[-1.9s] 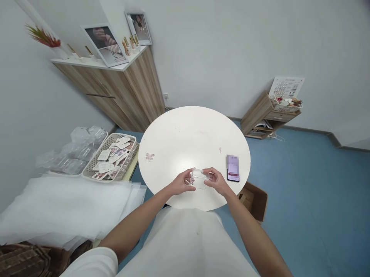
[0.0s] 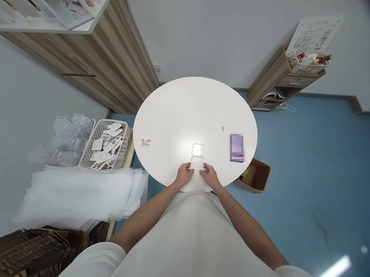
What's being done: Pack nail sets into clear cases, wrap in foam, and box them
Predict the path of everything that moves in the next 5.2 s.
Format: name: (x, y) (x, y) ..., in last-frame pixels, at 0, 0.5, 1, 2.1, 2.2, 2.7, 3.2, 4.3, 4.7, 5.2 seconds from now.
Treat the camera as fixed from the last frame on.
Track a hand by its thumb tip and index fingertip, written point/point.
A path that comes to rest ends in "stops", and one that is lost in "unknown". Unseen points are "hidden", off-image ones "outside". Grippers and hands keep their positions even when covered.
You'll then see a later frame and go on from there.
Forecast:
clear plastic hinged case: (197, 160) (198, 153) (198, 153) (197, 151) (197, 151) (197, 151) (197, 151) (198, 152) (190, 161) (179, 166)
card of pink press-on nails: (146, 142) (146, 142) (146, 142) (144, 142) (144, 142) (152, 148) (193, 159) (198, 155) (189, 163) (176, 171)
left hand: (193, 170)/(192, 164) (194, 164)/(193, 156) (194, 165)/(192, 157) (144, 149)/(144, 138) (144, 149)/(144, 138) (150, 154)/(151, 143) (191, 166)/(192, 152) (195, 163)/(191, 151) (185, 163)/(184, 159) (171, 168)/(173, 165)
right hand: (202, 171)/(203, 163) (201, 165)/(203, 156) (201, 166)/(205, 156) (150, 149)/(152, 138) (150, 149)/(153, 139) (157, 155)/(160, 142) (198, 167)/(199, 153) (201, 163)/(205, 150) (196, 167)/(198, 157) (185, 172)/(188, 164)

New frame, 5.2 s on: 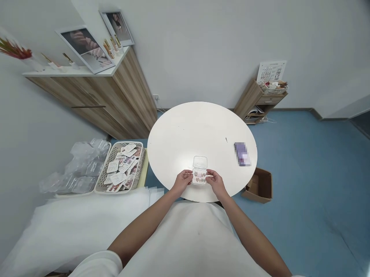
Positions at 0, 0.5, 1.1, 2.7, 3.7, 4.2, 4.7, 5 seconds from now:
clear plastic hinged case: (199, 174) (200, 177) (199, 177) (208, 173) (159, 157) (158, 154) stops
card of pink press-on nails: (199, 177) (200, 180) (199, 178) (209, 174) (160, 158) (158, 155) stops
left hand: (193, 176)/(193, 175) (194, 179)/(193, 177) (192, 177)/(192, 175) (208, 176)/(204, 172) (159, 162)/(155, 159) (157, 160)/(153, 156) (158, 170)/(153, 168) (163, 196)/(158, 193)
right hand: (207, 178)/(206, 171) (207, 171)/(205, 169) (207, 172)/(205, 169) (216, 174)/(215, 170) (162, 161)/(164, 156) (160, 160)/(163, 153) (165, 169)/(169, 160) (171, 185)/(170, 176)

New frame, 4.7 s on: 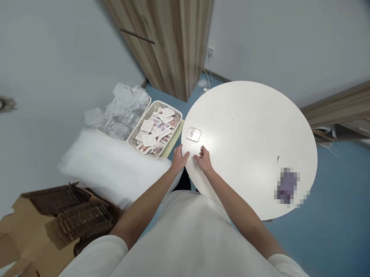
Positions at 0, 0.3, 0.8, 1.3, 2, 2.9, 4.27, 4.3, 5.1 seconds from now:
white foam sheet: hidden hidden (123, 175) (127, 171) (123, 166) (134, 171) (236, 156) (237, 156) (239, 159)
left hand: (188, 153)/(183, 145) (183, 179)/(179, 173) (150, 189)/(146, 184) (139, 180)/(141, 176) (129, 180)/(135, 179) (138, 189)/(138, 184) (219, 171)/(220, 162) (219, 171)/(220, 162) (217, 174)/(218, 164)
right hand: (196, 156)/(202, 146) (195, 175)/(197, 164) (154, 184)/(155, 171) (145, 186)/(138, 177) (134, 173)/(133, 164) (150, 174)/(142, 168) (244, 181)/(251, 170) (244, 181)/(251, 170) (241, 185)/(248, 174)

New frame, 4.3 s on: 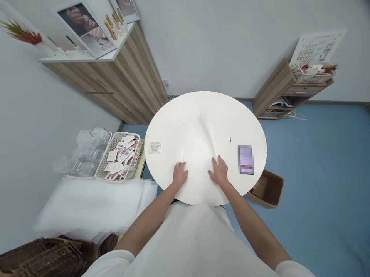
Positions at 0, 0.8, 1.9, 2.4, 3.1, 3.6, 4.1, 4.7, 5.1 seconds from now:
clear plastic hinged case: (154, 148) (154, 148) (168, 152) (201, 170) (200, 173) (200, 173) (200, 173) (198, 176) (197, 178)
card of pink press-on nails: (154, 148) (154, 148) (170, 154) (202, 170) (202, 170) (202, 170) hidden hidden hidden
left hand: (186, 171)/(185, 163) (184, 174)/(183, 165) (163, 161)/(162, 154) (195, 180)/(196, 171) (193, 186)/(194, 177) (184, 188)/(189, 186) (185, 175)/(185, 172) (190, 179)/(196, 175) (192, 187)/(196, 179)
right hand: (210, 171)/(212, 159) (206, 175)/(209, 163) (167, 165)/(171, 155) (203, 185)/(204, 174) (204, 192)/(204, 181) (203, 191)/(202, 189) (213, 181)/(213, 185) (207, 182)/(203, 179) (200, 188)/(199, 181)

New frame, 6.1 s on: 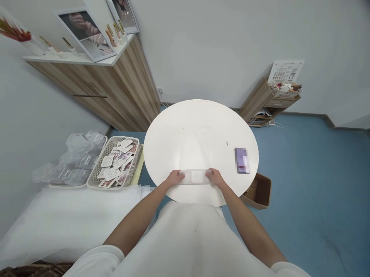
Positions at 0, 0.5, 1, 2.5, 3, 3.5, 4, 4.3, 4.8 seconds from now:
white foam sheet: (195, 162) (195, 163) (196, 174) (195, 173) (192, 170) (191, 166) (191, 166) (191, 168) (193, 172)
left hand: (184, 176)/(183, 179) (189, 178)/(188, 167) (191, 190)/(193, 182) (189, 186)/(192, 174) (187, 175)/(187, 174) (181, 170)/(178, 172) (191, 180)/(197, 171) (191, 182)/(196, 173) (193, 187)/(198, 178)
right hand: (207, 174)/(206, 173) (203, 179)/(204, 168) (199, 191)/(200, 184) (199, 186)/(198, 175) (200, 175)/(199, 174) (204, 172)/(205, 172) (203, 172)/(207, 166) (202, 175)/(206, 170) (207, 176)/(207, 174)

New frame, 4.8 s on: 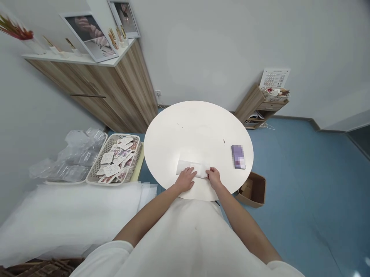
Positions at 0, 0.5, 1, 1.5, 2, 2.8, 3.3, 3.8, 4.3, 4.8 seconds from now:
left hand: (193, 182)/(198, 173) (194, 184)/(199, 172) (184, 178)/(179, 168) unknown
right hand: (206, 171)/(206, 169) (201, 169)/(198, 166) (198, 172)/(197, 163) (192, 178)/(192, 167) (194, 177)/(193, 166) (193, 183)/(192, 168) (193, 187)/(191, 173) (196, 173)/(195, 175) (199, 174)/(199, 166) (198, 178)/(197, 169)

